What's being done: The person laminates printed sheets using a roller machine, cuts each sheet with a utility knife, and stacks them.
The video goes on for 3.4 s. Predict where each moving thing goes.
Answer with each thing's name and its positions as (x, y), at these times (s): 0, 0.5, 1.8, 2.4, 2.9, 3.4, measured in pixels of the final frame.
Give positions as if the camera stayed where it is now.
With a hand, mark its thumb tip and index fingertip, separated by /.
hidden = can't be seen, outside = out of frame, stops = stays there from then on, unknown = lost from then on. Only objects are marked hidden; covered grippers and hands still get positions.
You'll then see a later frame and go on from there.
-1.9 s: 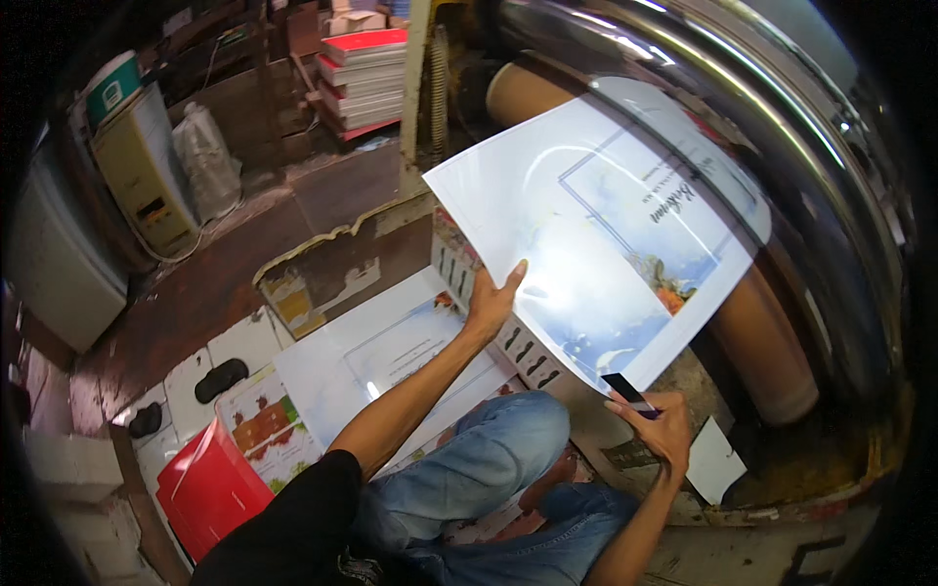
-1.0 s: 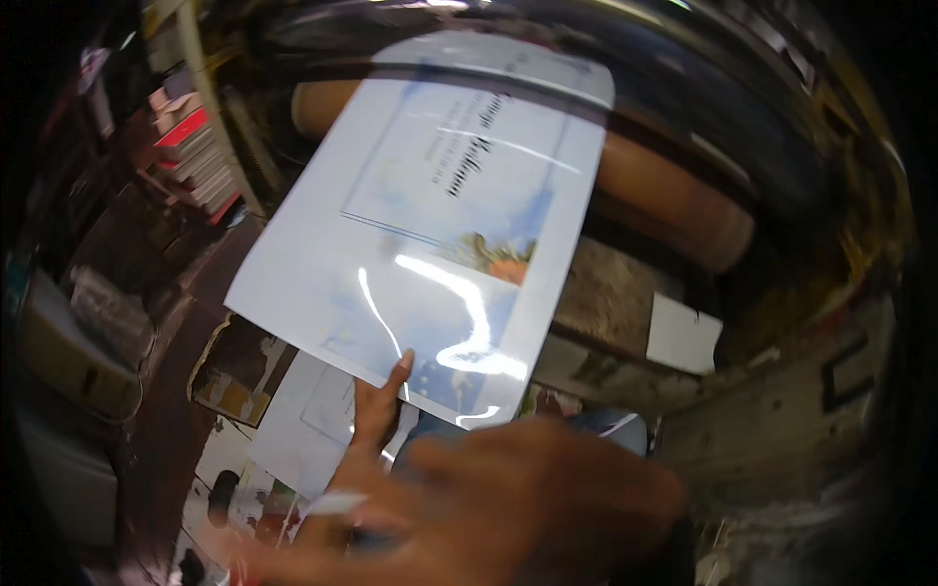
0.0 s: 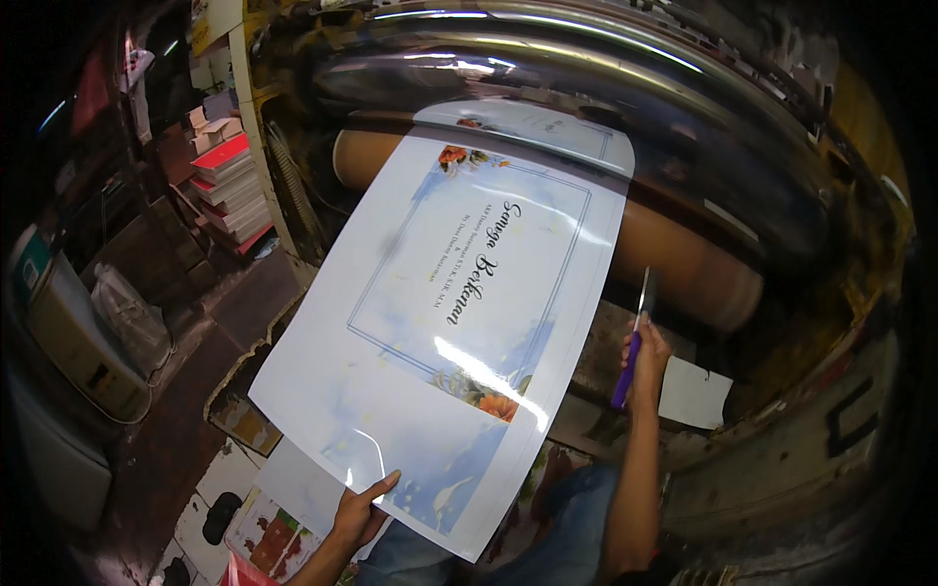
purple-handled utility knife: (635, 337) (628, 305) (528, 370) (549, 432) (531, 473) (505, 501)
laminated blue floral sheet: (454, 293) (451, 306) (348, 471) (350, 495) (357, 467) (352, 464)
laminated blue floral sheet: hidden (525, 146) (452, 281) (453, 311) (442, 333) (420, 336)
left hand: (390, 480)/(386, 463) (380, 494)/(381, 478) (278, 576)/(269, 556) (306, 568)/(301, 561) (326, 533)/(321, 532) (340, 545)/(308, 553)
right hand: (644, 315)/(629, 323) (634, 284)/(623, 287) (536, 370)/(528, 356) (544, 435)/(530, 414) (518, 467)/(506, 450) (499, 502)/(480, 483)

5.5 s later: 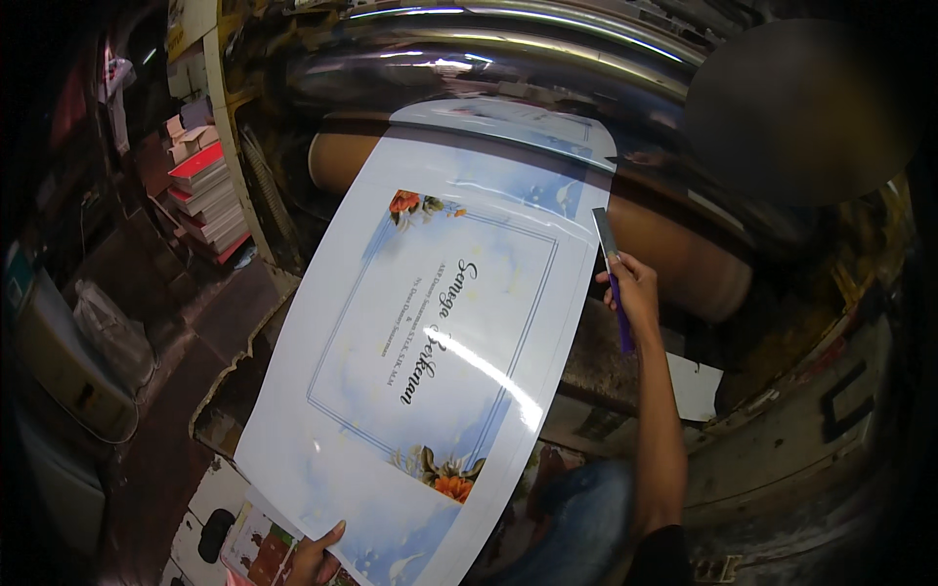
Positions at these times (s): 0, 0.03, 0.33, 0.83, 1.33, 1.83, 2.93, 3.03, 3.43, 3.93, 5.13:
purple-handled utility knife: (614, 275) (616, 274) (634, 322) (586, 265) (540, 451) (511, 493) (485, 552) (475, 551) (484, 565) (443, 574) (608, 247)
laminated blue floral sheet: (425, 352) (424, 355) (408, 399) (378, 410) (324, 500) (339, 488) (301, 526) (301, 526) (301, 526) (301, 526) hidden
laminated blue floral sheet: (495, 173) (495, 173) (495, 173) (480, 194) (449, 312) (436, 355) (428, 380) (420, 371) (437, 382) (421, 354) (422, 362)
left hand: (339, 527)/(336, 509) (338, 529)/(336, 510) (335, 564)/(335, 545) (300, 565)/(286, 540) (279, 572)/(269, 565) (304, 547)/(297, 547) (339, 498)/(340, 459) (322, 472)/(318, 443) (334, 470)/(318, 451) (375, 514)/(356, 492) (350, 539)/(346, 516)
right hand: (615, 256)/(607, 258) (615, 255)/(608, 257) (610, 327)/(615, 315) (596, 291)/(581, 266) (533, 456)/(526, 435) (518, 498)/(499, 481) (472, 559)/(463, 545) (472, 560)/(461, 547) (494, 566)/(473, 559) (463, 575)/(445, 563) (612, 256)/(613, 231)

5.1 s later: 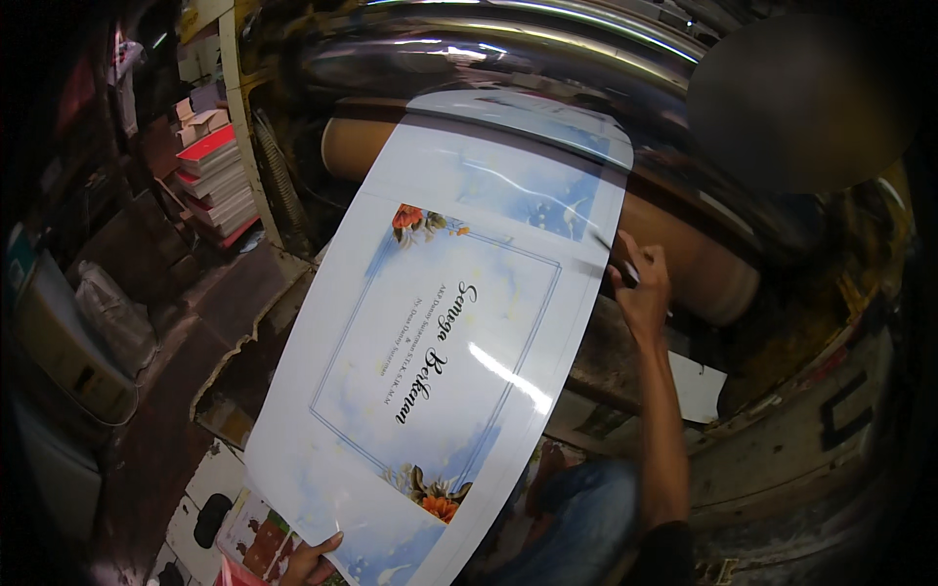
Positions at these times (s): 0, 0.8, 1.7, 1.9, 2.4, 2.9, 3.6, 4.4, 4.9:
purple-handled utility knife: (619, 259) (567, 392) (544, 470) (531, 470) (499, 490) outside (648, 388) (622, 302) (585, 372)
laminated blue floral sheet: (422, 366) (324, 479) (347, 464) (342, 462) (289, 520) stops
laminated blue floral sheet: (506, 179) (430, 316) (405, 382) (387, 389) (349, 465) (361, 498) (368, 495) (415, 365) (355, 494)
left hand: (341, 537)/(339, 514) (276, 554)/(267, 545) (304, 532)/(282, 533) (317, 521)/(302, 520) (407, 450)/(421, 429) (372, 457)/(374, 448) (374, 500)/(382, 498) (354, 522)/(356, 509) (323, 578)/(328, 560)
right hand: (622, 269)/(624, 243) (552, 398)/(558, 384) (509, 465)/(514, 448) (507, 479)/(510, 468) (482, 517)/(483, 495) outside/(283, 554) (660, 372)/(655, 361) (628, 286)/(622, 280) (570, 366)/(571, 361)

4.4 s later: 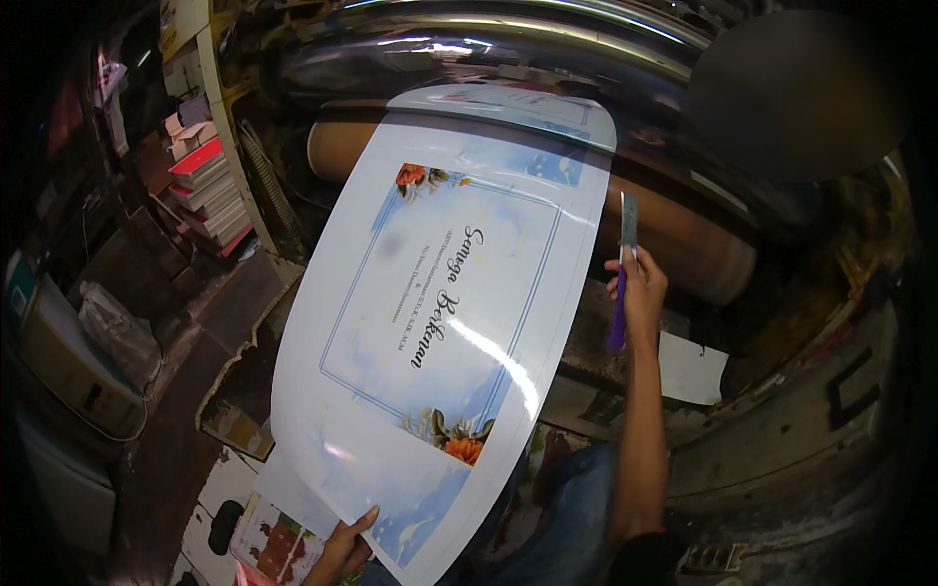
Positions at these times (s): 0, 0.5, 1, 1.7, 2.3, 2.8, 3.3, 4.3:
purple-handled utility knife: (624, 267) (595, 337) (568, 340) (562, 386) (543, 476) (534, 494) (567, 470) (578, 399)
laminated blue floral sheet: (432, 322) (377, 471) (372, 463) (335, 504) (332, 486) (308, 530) stops
laminated blue floral sheet: (498, 151) (498, 151) (462, 252) (434, 302) (401, 347) (417, 351) (440, 329) (415, 341)
left hand: (374, 512)/(376, 500) (346, 575)/(350, 556) (328, 583)/(326, 565) (306, 569)/(301, 561) (342, 541)/(328, 547) (370, 502)/(355, 484) (390, 462)/(387, 444) (342, 505)/(343, 490)
right hand: (629, 250)/(622, 246) (580, 332)/(580, 327) (573, 329)/(552, 312) (529, 393)/(528, 380) (531, 487)/(525, 476) (505, 513)/(499, 504) (558, 484)/(548, 469) (585, 389)/(579, 387)

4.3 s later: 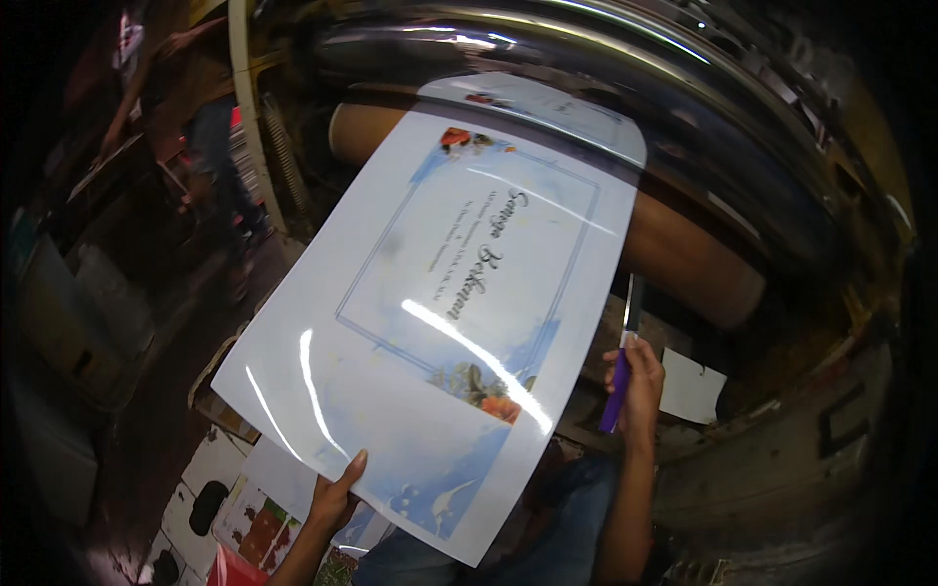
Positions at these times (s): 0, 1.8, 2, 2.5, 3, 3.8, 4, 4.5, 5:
purple-handled utility knife: (624, 352) (624, 248) (636, 242) (682, 250) (656, 271) (635, 317) (685, 294) (697, 297) (697, 303)
laminated blue floral sheet: (462, 286) (384, 396) (366, 406) (368, 415) (368, 416) (357, 409) stops
laminated blue floral sheet: hidden (528, 155) (548, 151) (547, 146) (541, 162) (535, 180) (535, 187) (529, 208) (526, 227)
left hand: (363, 456)/(363, 442) (281, 520)/(283, 516) (276, 511)/(276, 514) (306, 494)/(300, 493) (312, 495)/(301, 498) (491, 290)/(484, 282) (488, 313)/(482, 308) (485, 357)/(477, 348) (473, 401)/(466, 387)
right hand: (633, 340)/(624, 340) (630, 249)/(616, 225) (640, 248)/(636, 226) (646, 253)/(644, 244) (625, 284)/(621, 281) (632, 349)/(621, 343) (696, 269)/(680, 271) (708, 275)/(693, 280) (708, 280)/(694, 286)

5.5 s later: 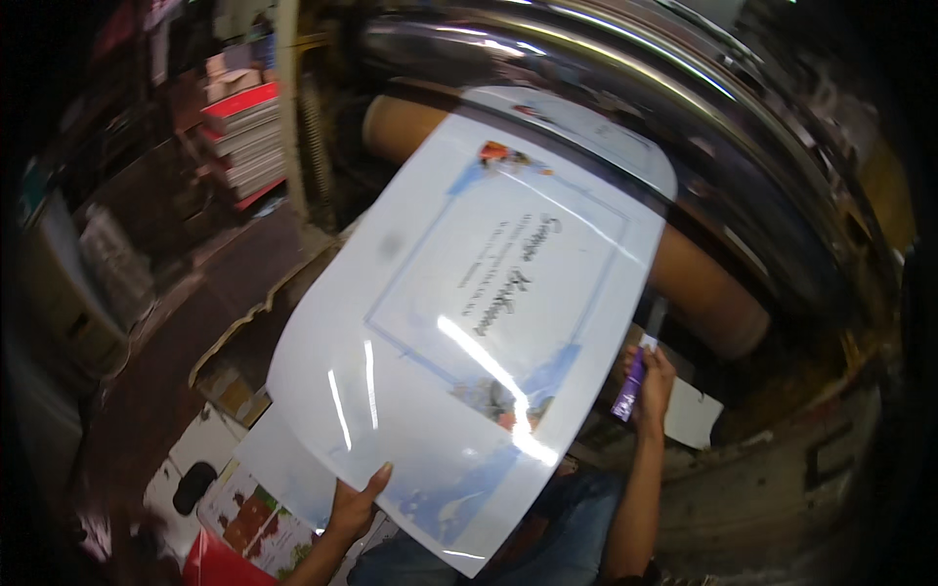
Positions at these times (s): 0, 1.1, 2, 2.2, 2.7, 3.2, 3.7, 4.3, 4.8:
purple-handled utility knife: (642, 359) (652, 269) (646, 304) (637, 304) (632, 337) (672, 359) (733, 431) (739, 413) (797, 419)
laminated blue floral sheet: (476, 308) (465, 317) (375, 406) (342, 433) (351, 445) (386, 436) (618, 519) stops
laminated blue floral sheet: hidden (569, 151) (553, 198) (549, 206) (531, 227) (612, 274) (709, 338) (603, 309) (537, 282)
left hand: (390, 470)/(384, 448) (363, 482)/(363, 465) (259, 522)/(262, 509) (247, 530)/(250, 520) (282, 502)/(276, 501) (349, 496)/(347, 502) (620, 438)/(635, 418) (605, 407)/(586, 401) (540, 412)/(529, 397)
right hand: (648, 347)/(639, 342) (656, 256)/(647, 269) (615, 293)/(618, 297) (607, 297)/(610, 301) (604, 331)/(602, 335) (656, 380)/(644, 379) (723, 460)/(707, 454) (741, 408)/(727, 410) (797, 474)/(784, 404)

